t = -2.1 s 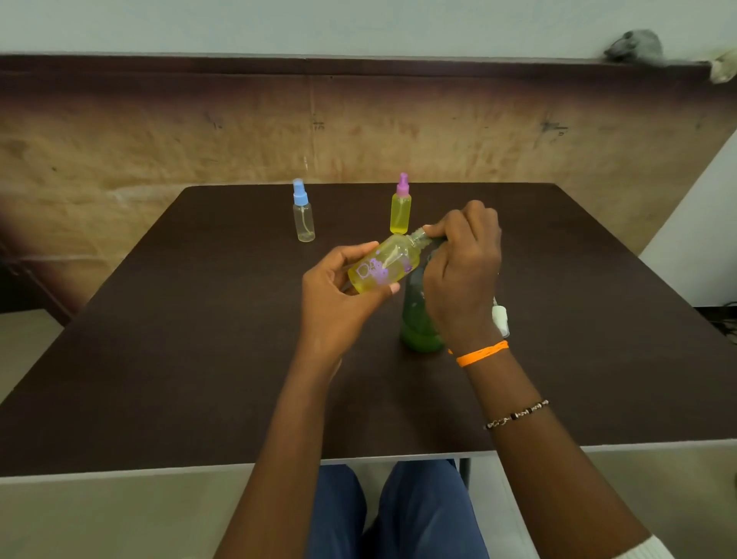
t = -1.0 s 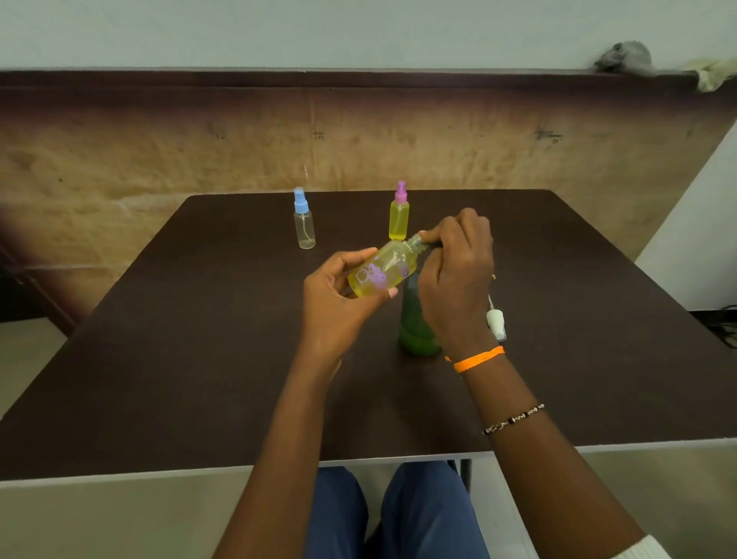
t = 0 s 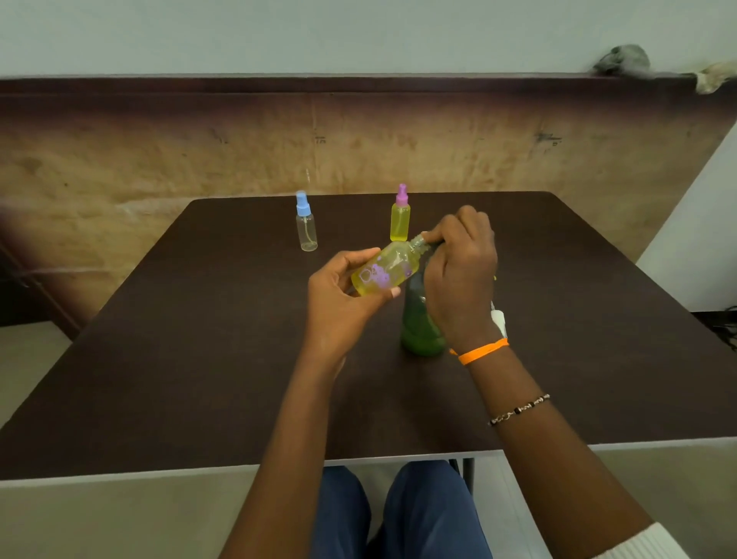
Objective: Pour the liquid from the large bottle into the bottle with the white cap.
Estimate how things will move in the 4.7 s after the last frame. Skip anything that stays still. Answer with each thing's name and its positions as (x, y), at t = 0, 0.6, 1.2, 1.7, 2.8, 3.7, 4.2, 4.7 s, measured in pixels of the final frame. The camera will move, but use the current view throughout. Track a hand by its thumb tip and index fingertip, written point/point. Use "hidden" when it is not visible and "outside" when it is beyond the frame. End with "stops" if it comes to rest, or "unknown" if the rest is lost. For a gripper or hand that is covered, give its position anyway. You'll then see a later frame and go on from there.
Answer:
left hand: (400, 293)/(382, 251) (397, 298)/(380, 258) (399, 302)/(380, 264) stops

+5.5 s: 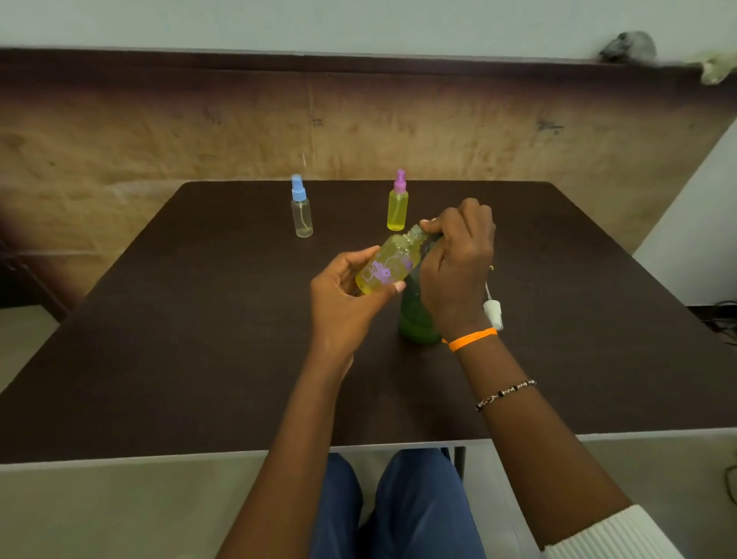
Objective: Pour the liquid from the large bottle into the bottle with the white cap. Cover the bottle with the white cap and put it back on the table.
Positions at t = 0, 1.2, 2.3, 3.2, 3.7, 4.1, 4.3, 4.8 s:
small bottle with purple flower print: (388, 264) (390, 273) (392, 281) (382, 277) (376, 276) (368, 279) stops
white spray cap with tube: (494, 313) (494, 313) (494, 310) (572, 198) (451, 216) (398, 222) (397, 219) (390, 216)
left hand: (401, 286)/(380, 250) (401, 294)/(384, 258) (401, 299)/(389, 265) (392, 299)/(379, 259) (385, 301)/(372, 259) (377, 300)/(365, 261) (375, 297)/(366, 259) (379, 292)/(365, 251)
right hand: (447, 230)/(431, 235) (450, 247)/(427, 225) (486, 312)/(496, 301) (560, 184)/(555, 191) (433, 217)/(440, 204) (404, 247)/(383, 227) (403, 243)/(377, 224) (396, 240)/(369, 226)

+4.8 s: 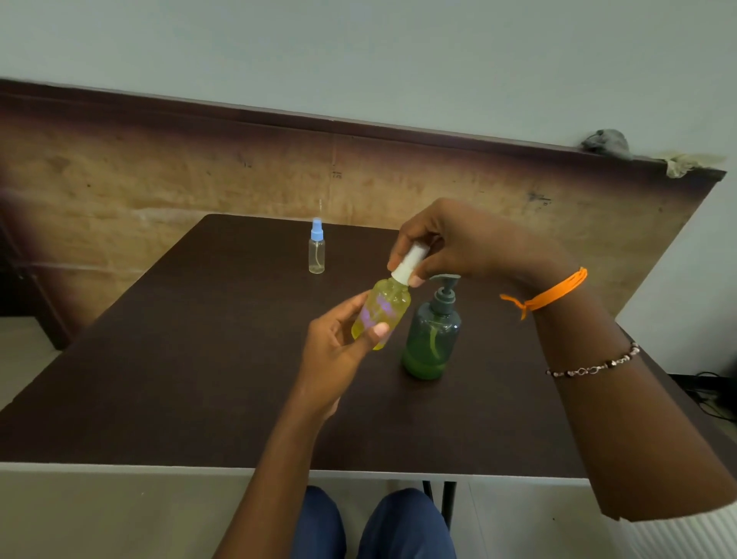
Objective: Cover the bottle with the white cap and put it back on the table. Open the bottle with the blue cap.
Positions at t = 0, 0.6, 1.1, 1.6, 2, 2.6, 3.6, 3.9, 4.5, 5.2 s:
small bottle with purple flower print: (382, 311) (374, 300) (367, 297) (364, 291) (367, 292) (351, 292) (328, 293) (341, 273) (356, 254) (356, 256)
white spray cap with tube: (410, 262) (402, 251) (394, 247) (375, 233) (374, 228) (366, 230) (341, 252) (352, 242) (361, 231) (359, 229)
left hand: (394, 325)/(384, 289) (380, 314)/(372, 276) (374, 309)/(365, 271) (380, 304)/(368, 275) (367, 290)/(383, 286) (341, 281)/(373, 284) (348, 311)/(331, 279) (331, 298)/(325, 257) (302, 259)/(303, 239) (290, 257)/(292, 236)
right hand: (412, 282)/(390, 268) (398, 278)/(387, 261) (389, 267)/(379, 255) (367, 251)/(365, 251) (358, 236)/(342, 245) (357, 242)/(342, 249) (317, 291)/(319, 270) (330, 281)/(346, 256) (350, 258)/(364, 240) (307, 264)/(313, 253)

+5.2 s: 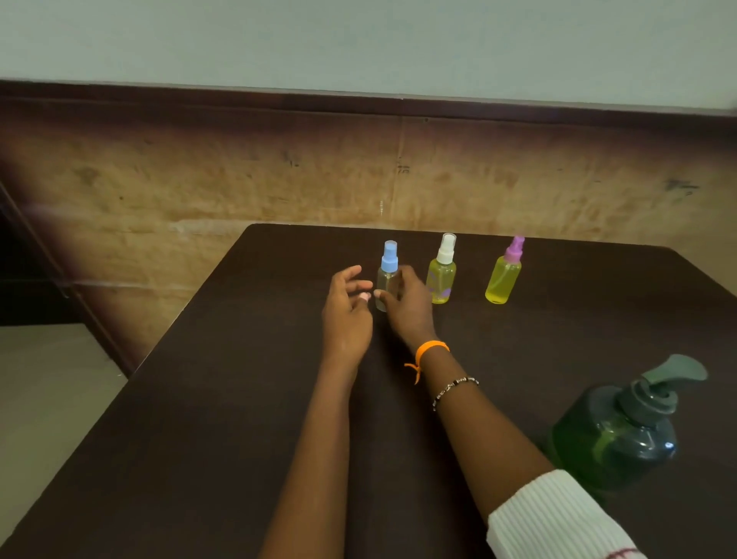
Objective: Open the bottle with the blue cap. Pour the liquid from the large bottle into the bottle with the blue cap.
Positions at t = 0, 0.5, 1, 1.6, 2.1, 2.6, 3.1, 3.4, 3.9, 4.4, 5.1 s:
small plain clear bottle: (387, 289) (412, 372) (468, 434) (582, 492) (568, 478) (581, 478) (590, 484) (593, 478) (640, 515) (629, 501) (594, 458)
blue spray cap with tube: (389, 256) (422, 324) (523, 396) (689, 479) (715, 528) (698, 511) outside outside (733, 511) (675, 515) (675, 515)
left hand: (359, 294)/(360, 265) (427, 345)/(429, 328) (491, 409)/(480, 383) (597, 488)/(599, 469) (600, 492)/(581, 440) (616, 497)/(590, 440) (609, 498)/(604, 446) (607, 488)/(606, 453) (662, 516)/(651, 467) (644, 501)/(648, 472) (607, 458)/(607, 416)
right hand: (377, 296)/(385, 281) (405, 369)/(414, 347) (480, 395)/(504, 436) (565, 429)/(561, 477) (608, 465)/(616, 410) (610, 431)/(609, 439) (656, 460)/(645, 446) outside (674, 469)/(687, 459) (657, 453)/(652, 452) outside

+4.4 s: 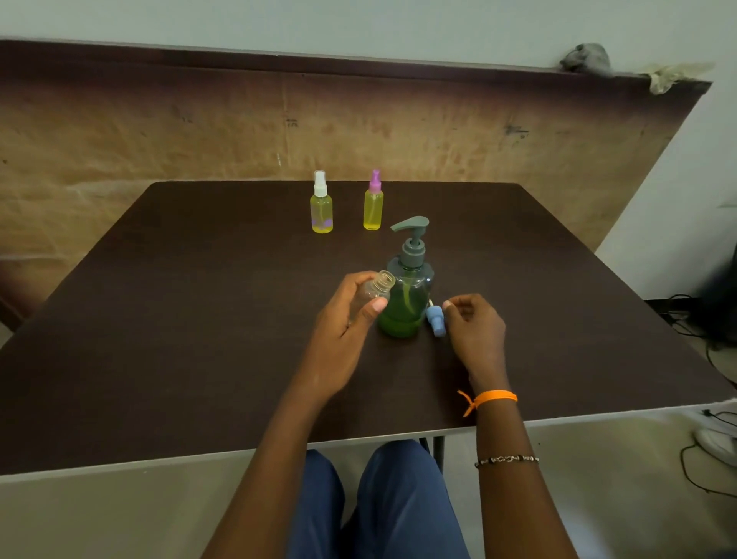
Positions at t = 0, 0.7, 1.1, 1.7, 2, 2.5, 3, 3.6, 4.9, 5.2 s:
small plain clear bottle: (372, 292) (364, 278) (354, 253) (354, 247) (348, 249) (355, 244) (355, 248) (351, 244) stops
left hand: (386, 295)/(389, 279) (375, 279)/(378, 257) (365, 262)/(357, 234) (369, 259)/(360, 224) (362, 261)/(355, 225) (367, 259)/(364, 220) (368, 264)/(367, 224) (371, 262)/(353, 222) (356, 266)/(345, 228) (357, 267)/(346, 229)
right hand: (448, 301)/(449, 302) (464, 249)/(454, 238) (411, 243)/(412, 213) (413, 251)/(409, 218) (409, 251)/(404, 214) (414, 249)/(401, 217) (420, 233)/(400, 228) (423, 232)/(400, 228) (421, 231)/(400, 230) (423, 238)/(401, 233)

